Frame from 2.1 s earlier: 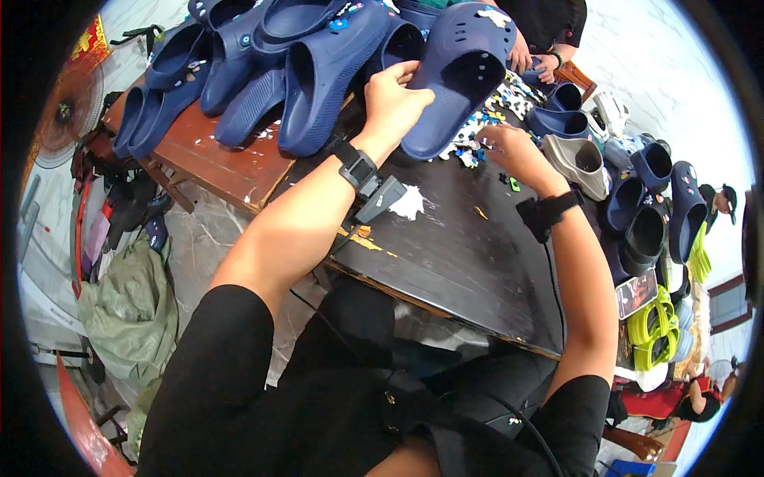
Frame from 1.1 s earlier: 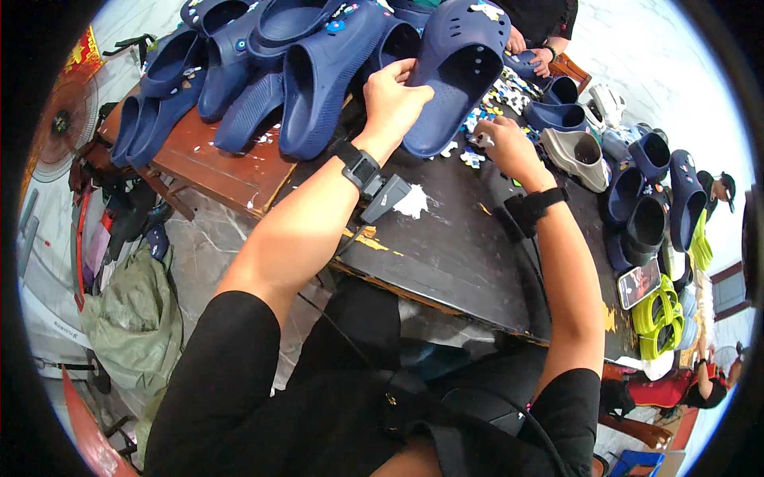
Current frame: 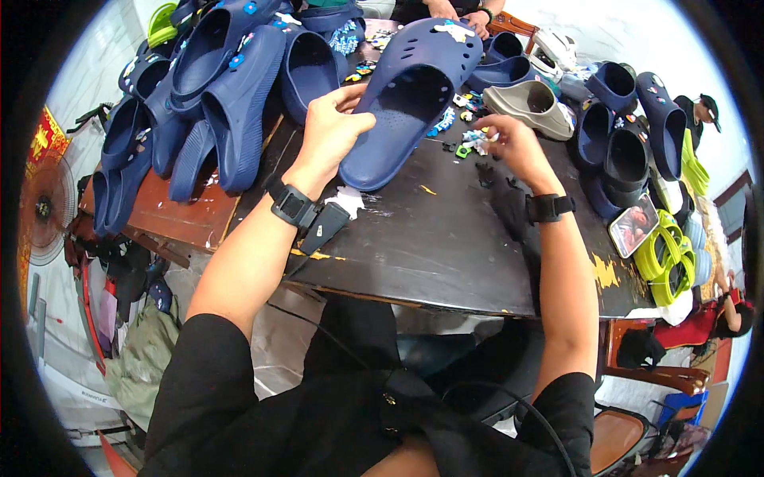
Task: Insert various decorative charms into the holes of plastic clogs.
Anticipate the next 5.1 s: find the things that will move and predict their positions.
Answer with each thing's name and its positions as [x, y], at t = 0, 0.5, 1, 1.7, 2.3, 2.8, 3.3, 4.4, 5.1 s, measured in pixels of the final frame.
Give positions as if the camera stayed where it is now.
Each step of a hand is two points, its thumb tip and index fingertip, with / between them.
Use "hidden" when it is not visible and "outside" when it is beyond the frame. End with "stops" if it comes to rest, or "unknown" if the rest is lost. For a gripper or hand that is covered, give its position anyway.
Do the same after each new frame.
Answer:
navy blue clog: [412, 98] [417, 103] [417, 103] [413, 103] [416, 105] [427, 116] [443, 125] [447, 129] [457, 135]
green rectangular charm: [462, 151] [462, 151] [477, 142] [500, 128] [521, 104] [538, 125] [519, 114] [517, 116] [519, 130]
left hand: [371, 120]/[373, 88] [373, 124]/[376, 92] [370, 126]/[374, 93] [366, 122]/[372, 87] [368, 125]/[375, 91] [376, 135]/[383, 99] [381, 146]/[396, 104] [381, 150]/[397, 103] [384, 155]/[406, 108]
right hand: [485, 151]/[477, 130] [478, 152]/[475, 138] [473, 156]/[479, 148] [506, 125]/[504, 123] [523, 113]/[523, 109] [541, 130]/[540, 123] [532, 123]/[531, 120] [521, 126]/[521, 123] [524, 132]/[539, 92]

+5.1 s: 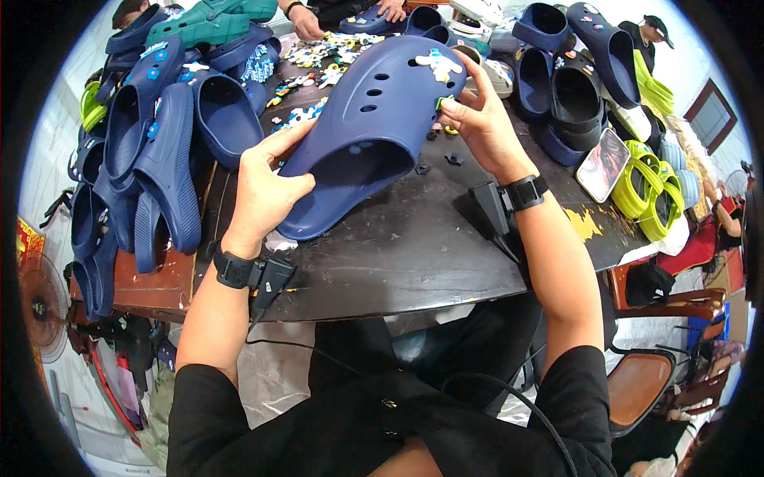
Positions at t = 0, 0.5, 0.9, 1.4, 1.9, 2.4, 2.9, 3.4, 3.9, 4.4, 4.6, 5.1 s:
navy blue clog: [372, 131] [373, 132] [373, 131] [373, 132] [373, 127] [350, 114] [358, 117] [365, 117] [357, 126] [374, 139] [374, 143] [378, 148]
green rectangular charm: [439, 104] [437, 104] [435, 103] [437, 102] [442, 92] [411, 68] [422, 75] [433, 84] [428, 99] hidden hidden hidden
round yellow charm: [451, 130] [451, 130] [451, 130] [451, 130] [451, 130] [451, 130] [451, 130] [455, 119] [440, 83] [413, 98] [411, 102] [416, 112]
left hand: [305, 177]/[314, 122] [304, 176]/[314, 122] [305, 175]/[314, 123] [305, 174]/[314, 124] [319, 162]/[311, 134] [309, 149]/[300, 128] [315, 152]/[304, 128] [314, 156]/[307, 128] [309, 157]/[299, 128] [324, 169]/[318, 135] [324, 172]/[320, 135] [322, 178]/[323, 138]
right hand: [442, 105]/[454, 57] [440, 103]/[453, 60] [440, 104]/[456, 60] [439, 104]/[455, 63] [457, 84]/[456, 56] [453, 129]/[449, 119] [466, 130]/[465, 115] [459, 119]/[463, 120] [455, 84]/[448, 89] [424, 99]/[431, 100] [423, 101]/[434, 100] [423, 113]/[434, 109]

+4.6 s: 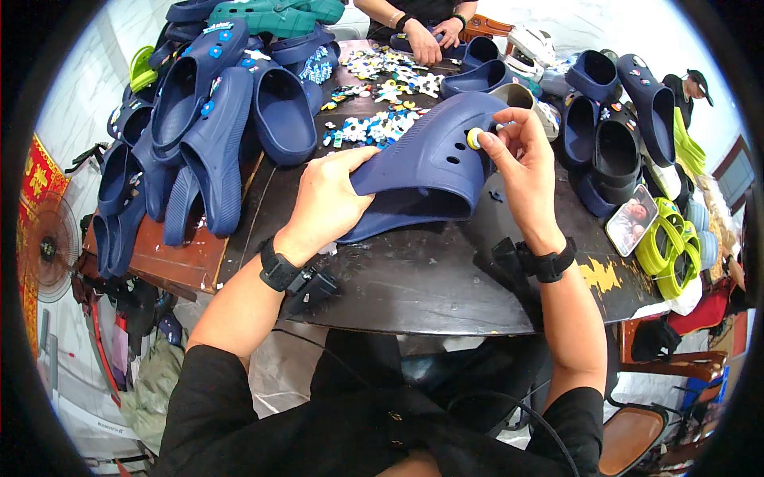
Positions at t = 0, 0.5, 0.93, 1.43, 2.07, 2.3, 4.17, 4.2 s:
navy blue clog: [427, 167] [430, 173] [430, 174] [424, 167] [427, 175] hidden [437, 181] [437, 181]
round yellow charm: [475, 138] [476, 148] [477, 150] [472, 140] [478, 140] [480, 141] [486, 155] [487, 154]
right hand: [481, 136]/[491, 137] [479, 148]/[489, 145] [477, 150]/[486, 139] [472, 151]/[482, 143] [489, 159]/[478, 144] [486, 153]/[484, 137] [480, 162]/[482, 120] [481, 161]/[482, 120]

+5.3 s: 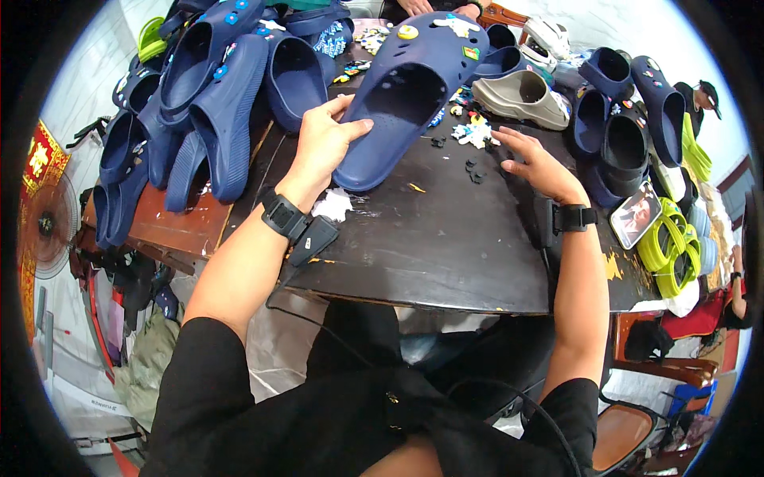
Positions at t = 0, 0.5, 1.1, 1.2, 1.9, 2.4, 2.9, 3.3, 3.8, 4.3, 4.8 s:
navy blue clog: [408, 95] [420, 107] [430, 114] [430, 115] [428, 112] [436, 116] [439, 119] [441, 123] [444, 126] [443, 128] [426, 104]
green rectangular charm: [470, 52] [488, 73] [501, 87] [503, 89] [499, 93] [508, 98] [511, 104] [509, 109] [510, 111] [513, 118] [492, 74]
round yellow charm: [407, 32] [428, 44] [444, 52] [446, 54] [447, 56] [450, 60] [453, 61] [453, 64] [454, 66] [460, 70] [429, 42]
small black and white charm: hidden [503, 145] [514, 144] [518, 138] [518, 123] [505, 114] [505, 115] [503, 119] [504, 122] [505, 127] [482, 86]
left hand: [371, 124]/[368, 102] [381, 135]/[375, 110] [383, 140]/[379, 110] [382, 141]/[379, 110] [379, 139]/[376, 106] [386, 146]/[385, 115] [386, 149]/[385, 114] [383, 150]/[387, 114] [384, 155]/[389, 121] [382, 153]/[383, 112] [378, 134]/[375, 105]
right hand: [507, 168]/[494, 135] [515, 162]/[510, 149] [518, 141]/[516, 139] [523, 134]/[517, 131] [525, 124]/[521, 110] [505, 120]/[510, 110] [508, 118]/[525, 113] [501, 124]/[520, 130] [501, 129]/[529, 132] [501, 131]/[532, 133] [537, 111]/[547, 116]

